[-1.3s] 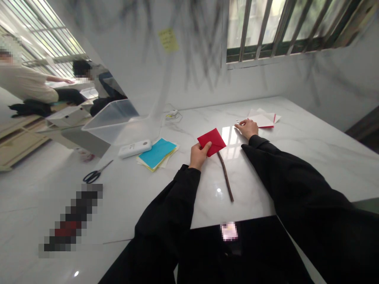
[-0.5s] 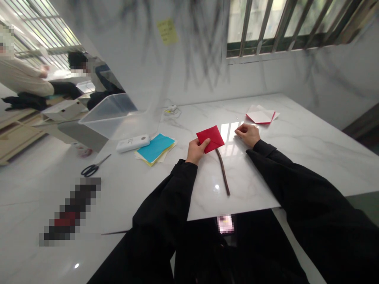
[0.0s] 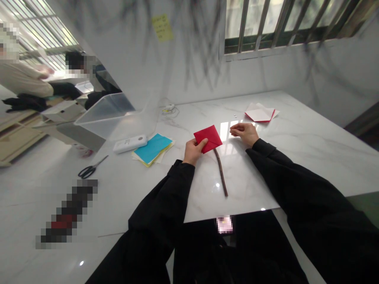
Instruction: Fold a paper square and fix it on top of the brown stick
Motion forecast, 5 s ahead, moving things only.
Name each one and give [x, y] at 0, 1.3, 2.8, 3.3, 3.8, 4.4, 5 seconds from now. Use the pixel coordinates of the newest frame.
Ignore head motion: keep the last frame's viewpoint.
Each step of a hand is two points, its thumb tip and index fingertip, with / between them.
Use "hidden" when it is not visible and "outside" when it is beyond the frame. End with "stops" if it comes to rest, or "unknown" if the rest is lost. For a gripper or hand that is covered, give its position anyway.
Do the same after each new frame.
folded red paper square: [208, 139] [210, 139] [213, 139] [214, 138] [233, 129] [228, 134] [227, 133]
brown wooden stick: [221, 171] [221, 171] [221, 171] [221, 171] [220, 165] [199, 151] [201, 154]
left hand: [209, 138]/[207, 139] [213, 140]/[211, 138] [213, 139]/[212, 138] [214, 138]/[213, 136] [212, 140]/[208, 137] [212, 135]/[212, 132] [215, 139]/[217, 138]

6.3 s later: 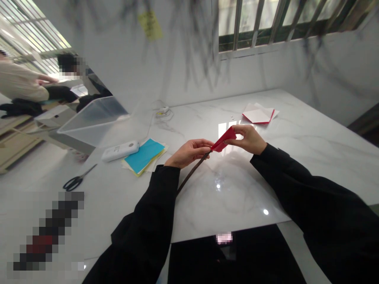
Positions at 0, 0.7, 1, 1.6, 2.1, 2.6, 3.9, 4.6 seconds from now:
folded red paper square: [224, 140] [225, 141] [227, 139] [215, 131] [217, 129] [215, 128] [213, 126] [216, 129]
left hand: [212, 150]/[215, 147] [214, 152]/[216, 149] [212, 153]/[215, 149] [205, 147]/[204, 144] [206, 146]/[205, 143] [205, 146]/[204, 143] [204, 144]/[203, 141] [206, 146]/[205, 143]
right hand: [224, 143]/[225, 139] [226, 143]/[224, 136] [228, 141]/[226, 132] [233, 133]/[231, 120] [231, 143]/[229, 145] [232, 145]/[229, 148] [230, 144]/[226, 146] [233, 141]/[227, 136]

